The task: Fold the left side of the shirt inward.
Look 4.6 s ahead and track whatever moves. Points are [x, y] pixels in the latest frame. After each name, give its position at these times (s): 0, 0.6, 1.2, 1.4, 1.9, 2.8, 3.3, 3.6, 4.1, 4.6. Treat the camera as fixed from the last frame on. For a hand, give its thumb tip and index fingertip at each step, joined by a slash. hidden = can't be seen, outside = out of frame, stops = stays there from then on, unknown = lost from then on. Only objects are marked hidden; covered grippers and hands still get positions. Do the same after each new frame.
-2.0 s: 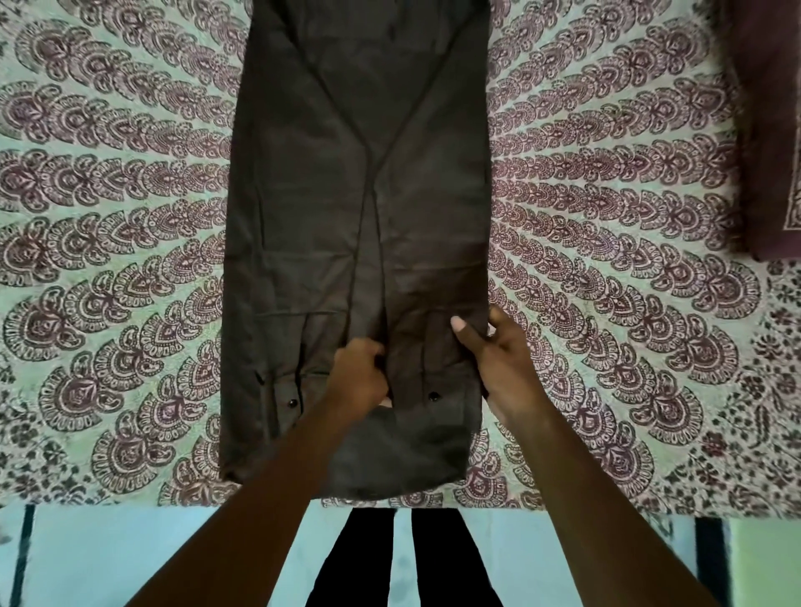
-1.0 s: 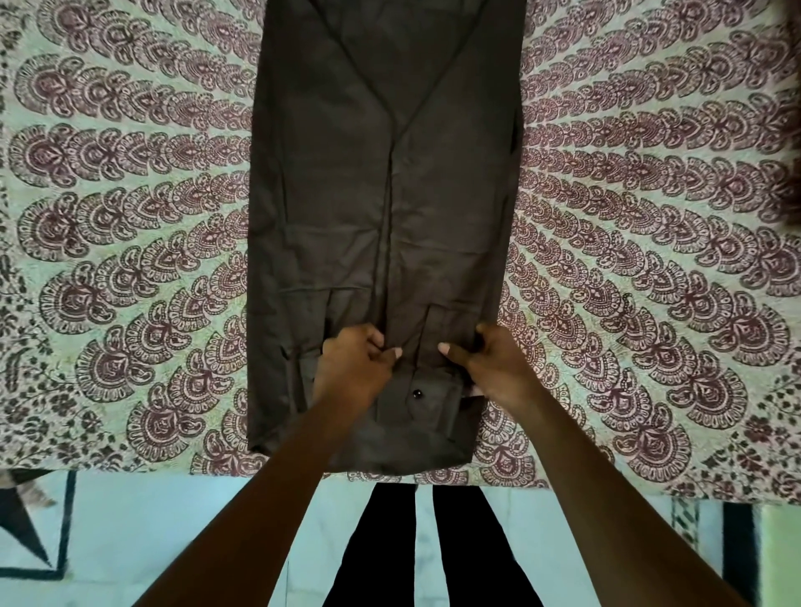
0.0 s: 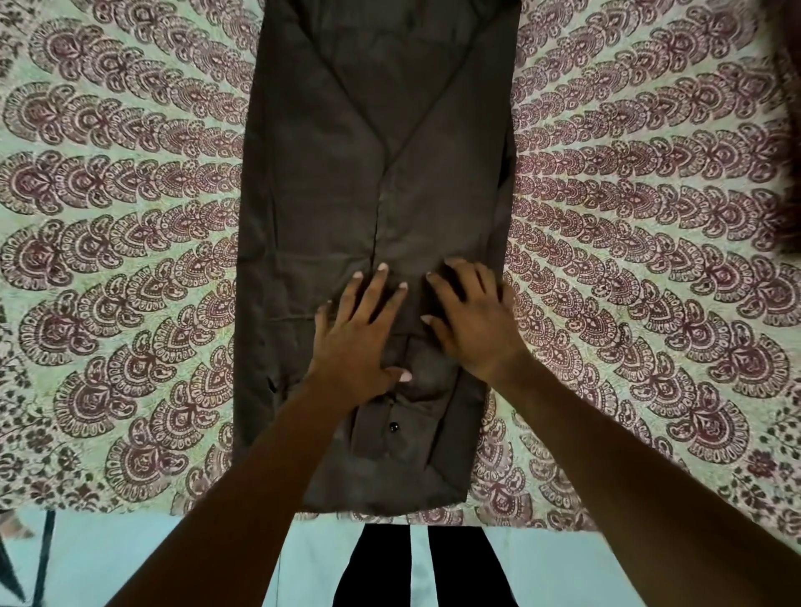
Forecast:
dark brown button-up shirt: [376, 238] [372, 212] [374, 204] [377, 194] [382, 195] [378, 203] [375, 205] [374, 196] stops
left hand: [413, 375]/[403, 280] [410, 317]/[402, 201] [445, 142]/[415, 119] [446, 112]/[436, 128] [449, 149]/[449, 147] [458, 131]/[434, 145] [436, 123]/[418, 125] [423, 129]/[411, 125] [419, 140]/[425, 109] [420, 128]/[416, 114]
right hand: [428, 317]/[438, 278] [437, 206]/[429, 173] [507, 185]/[514, 171] [498, 192]/[519, 164] [516, 147]/[508, 171] [497, 144]/[506, 154] [497, 83]/[507, 107] [496, 87]/[509, 104] [463, 115]/[475, 89] [463, 115]/[476, 67]

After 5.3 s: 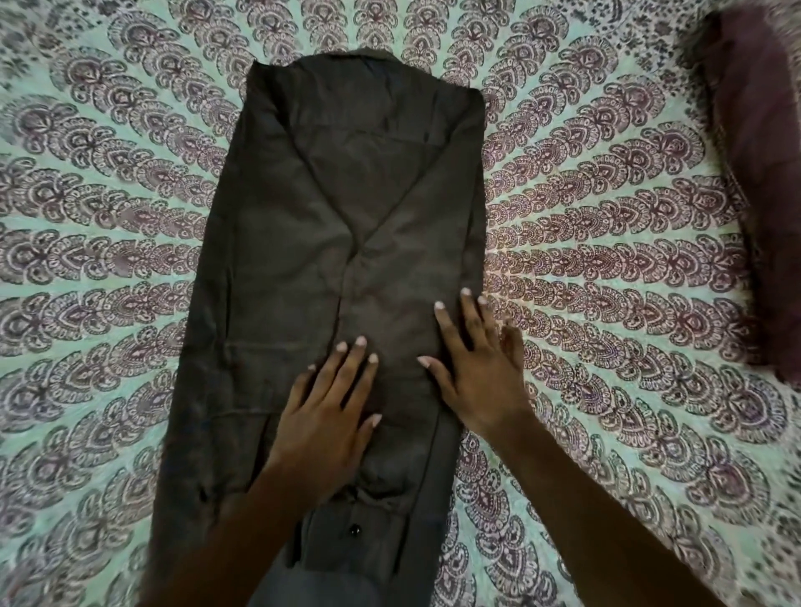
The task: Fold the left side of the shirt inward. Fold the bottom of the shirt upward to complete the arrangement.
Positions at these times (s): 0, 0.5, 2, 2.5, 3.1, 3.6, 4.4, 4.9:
dark brown button-up shirt: [333, 319] [328, 341] [305, 332] [341, 271] [334, 250] [342, 245] [335, 185] [351, 144]
left hand: [373, 410]/[364, 357] [335, 522]/[322, 459] [185, 459]/[198, 440] [215, 342]/[224, 354] [194, 325]/[179, 316] [283, 374]/[290, 321] [187, 278]/[204, 266] [226, 47]/[229, 81]
right hand: [425, 353]/[443, 306] [380, 506]/[390, 446] [423, 532]/[400, 500] [442, 353]/[437, 360] [458, 340]/[462, 331] [376, 372]/[414, 327] [439, 326]/[437, 315] [460, 88]/[473, 101]

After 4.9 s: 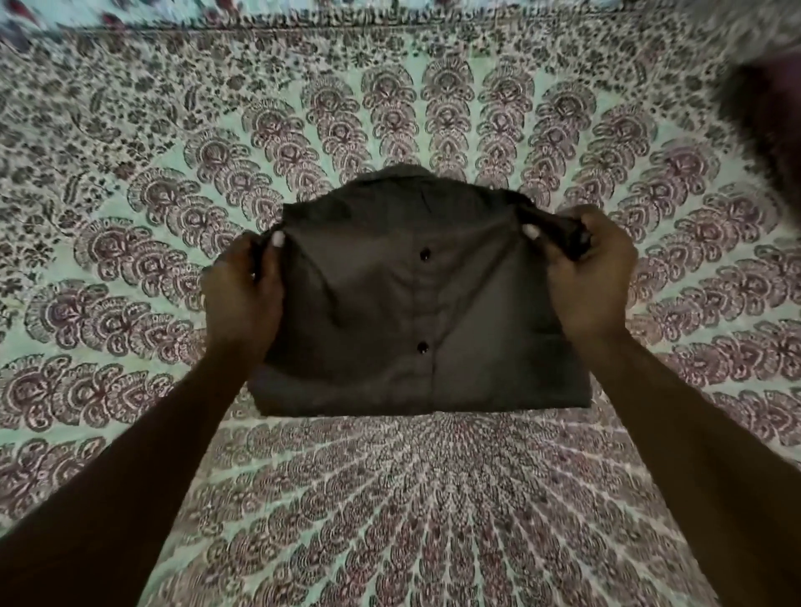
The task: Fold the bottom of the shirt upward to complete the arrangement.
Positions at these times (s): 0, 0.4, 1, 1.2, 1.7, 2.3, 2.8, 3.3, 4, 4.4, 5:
dark brown button-up shirt: [419, 303] [413, 283] [409, 283] [408, 280] [412, 279] [414, 269] [405, 289] [239, 444] outside outside outside
left hand: [273, 232]/[274, 255] [280, 170]/[273, 190] [390, 287]/[372, 237] [390, 285]/[355, 226] [390, 292]/[356, 225] [336, 320]/[328, 310] [304, 352]/[313, 347] [171, 427]/[198, 394] outside outside outside
right hand: [533, 227]/[547, 235] [499, 166]/[510, 159] [447, 243]/[474, 204] [415, 231]/[441, 185] [444, 231]/[480, 201] [248, 243]/[313, 248] [334, 279]/[336, 249] [74, 507]/outside outside unknown

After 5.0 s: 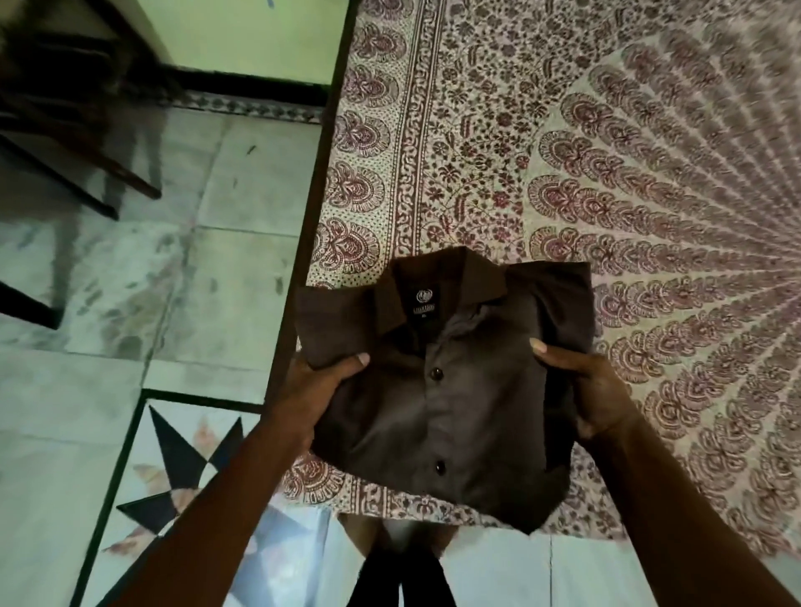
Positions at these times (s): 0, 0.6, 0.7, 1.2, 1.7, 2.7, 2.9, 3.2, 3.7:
dark brown button-up shirt: [444, 382] [427, 392] stops
left hand: [374, 357]/[357, 340] [353, 410]/[313, 374] [338, 405]/[304, 373] [349, 342]/[317, 313] [342, 315]/[316, 295] [378, 356]/[355, 313] [390, 433]/[365, 386] [384, 448]/[358, 401] [396, 456]/[362, 413]
right hand: [527, 352]/[509, 338] [512, 478]/[531, 415] [526, 478]/[540, 425] [511, 360]/[541, 342] [527, 331]/[541, 320] [513, 364]/[540, 332] [452, 459]/[481, 406] [494, 468]/[528, 426] [522, 485]/[531, 455]

